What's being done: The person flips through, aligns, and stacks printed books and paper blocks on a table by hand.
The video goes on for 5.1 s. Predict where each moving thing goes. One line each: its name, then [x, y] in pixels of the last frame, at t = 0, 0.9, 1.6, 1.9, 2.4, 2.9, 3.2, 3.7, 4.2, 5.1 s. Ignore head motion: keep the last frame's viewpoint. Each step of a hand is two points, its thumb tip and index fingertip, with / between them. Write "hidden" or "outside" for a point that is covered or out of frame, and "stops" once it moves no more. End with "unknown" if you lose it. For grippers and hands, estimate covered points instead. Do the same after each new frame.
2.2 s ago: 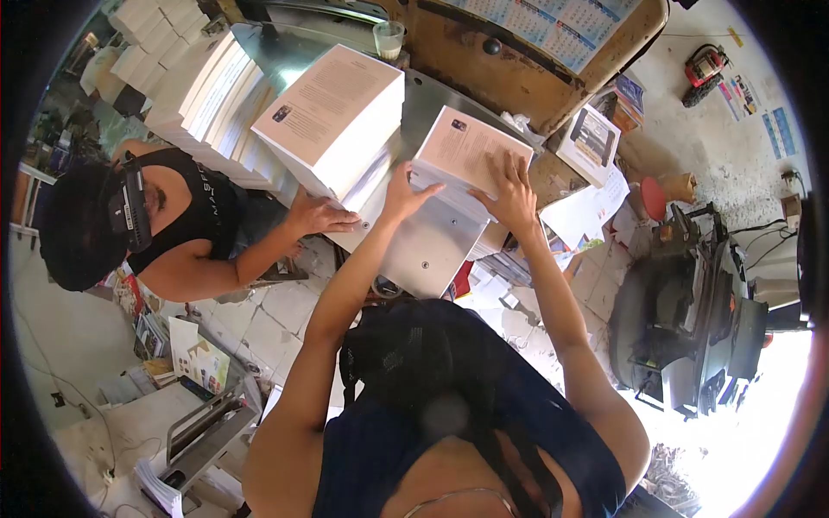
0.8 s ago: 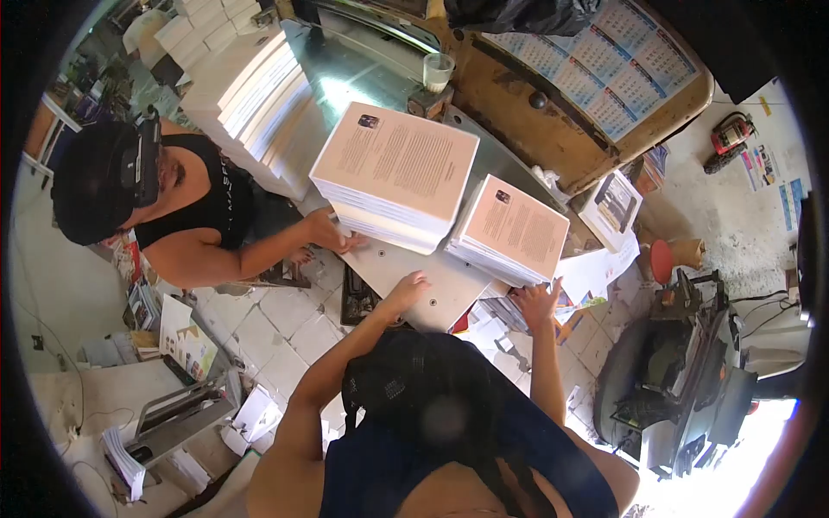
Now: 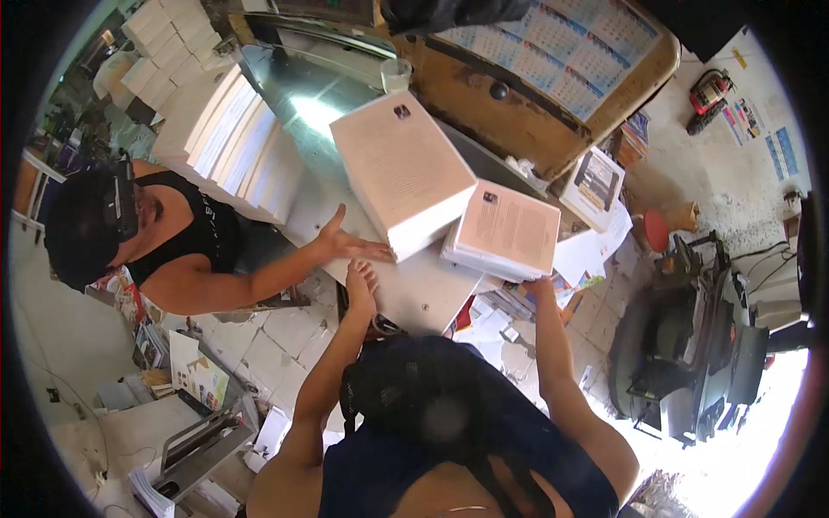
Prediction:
bundle of five peach-covered books: [508, 229] [487, 266] [437, 272] [444, 279] [454, 287] [454, 289] [450, 291] [447, 291] [455, 290] [450, 279]
bundle of peach-covered books: [490, 263] [451, 285] [413, 276] stops
short pile of peach-covered books: [483, 269] [444, 289] [391, 295] [391, 295] [391, 295] [391, 295] [391, 295] [391, 295] [391, 295] hidden
left hand: [350, 255]/[363, 260] [416, 262]/[419, 255] [417, 277]/[417, 275] [432, 278]/[411, 275] [446, 296]/[415, 277] [449, 304]/[412, 284] [447, 308]/[410, 284] [434, 306]/[402, 287] [436, 283]/[401, 280] [414, 328]/[407, 253]
right hand: [519, 249]/[524, 233] [508, 290]/[498, 283] [469, 260]/[479, 252] [475, 271]/[479, 272] [486, 281]/[477, 277] [485, 276]/[473, 277] [483, 275]/[473, 275] [482, 275]/[473, 272] [487, 274]/[473, 275] [465, 328]/[485, 258]

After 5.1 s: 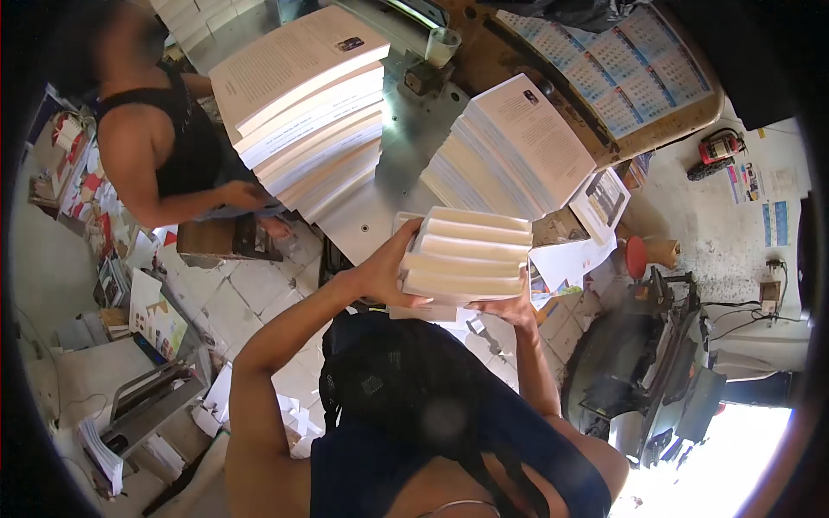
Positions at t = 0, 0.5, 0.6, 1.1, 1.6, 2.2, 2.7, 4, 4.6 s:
bundle of five peach-covered books: [466, 256] [466, 270] [465, 271] [440, 267] [464, 268] [457, 250] [441, 256] [444, 268] [434, 269]
left hand: [423, 300]/[428, 220] [442, 306]/[416, 224] [440, 309]/[415, 226] [416, 303]/[404, 231] [421, 301]/[410, 226] [431, 298]/[403, 223] [430, 270]/[391, 252] [449, 312]/[472, 243] [397, 296]/[385, 212]
right hand: [471, 308]/[500, 242] [478, 325]/[505, 248] [478, 325]/[525, 222] [463, 312]/[465, 221] [487, 327]/[510, 257] [472, 296]/[481, 265] [470, 254]/[460, 253] [461, 314]/[494, 250] [459, 311]/[500, 254]

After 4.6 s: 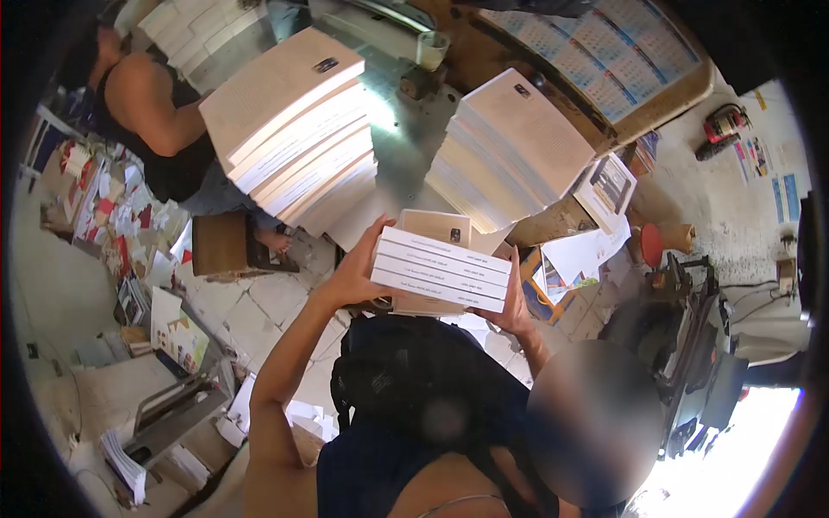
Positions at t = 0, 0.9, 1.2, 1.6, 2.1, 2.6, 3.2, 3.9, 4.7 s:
bundle of five peach-covered books: [440, 269] [561, 114] [550, 116] [539, 124] stops
bundle of peach-covered books: [434, 231] [434, 231] [434, 231] [434, 231] [434, 231] [434, 231] [437, 257] [434, 253] [457, 244]
left hand: [403, 297]/[386, 217] [587, 51]/[557, 60] [438, 48]/[457, 61] [446, 87]/[463, 114] [440, 92]/[460, 113] [408, 122]/[413, 127] [437, 272]/[397, 247] [437, 271]/[394, 247] [423, 283]/[416, 223]
right hand: [468, 309]/[505, 250] [632, 158]/[601, 150] [616, 155]/[585, 149] [501, 199]/[554, 178] [537, 183]/[550, 179] [537, 225]/[548, 214] [458, 250]/[454, 260] [458, 249]/[453, 256] [462, 286]/[471, 248]

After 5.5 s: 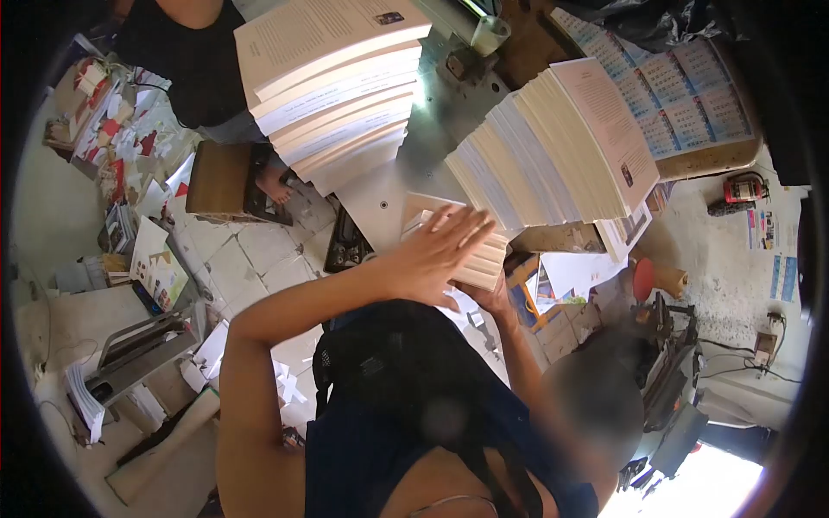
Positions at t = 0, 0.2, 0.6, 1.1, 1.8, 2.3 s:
bundle of peach-covered books: [466, 253] [464, 254] [547, 309] [674, 159] [648, 118] [683, 143]
left hand: [459, 305]/[489, 224] [456, 284]/[481, 230] [495, 342]/[563, 243] [693, 85]/[663, 77] [555, 26]/[551, 72] [629, 73]/[625, 64]
right hand: [451, 285]/[461, 257] [449, 287]/[453, 261] [537, 330]/[597, 273] [721, 237]/[693, 196] [707, 231]/[689, 198] [765, 145]/[757, 119]

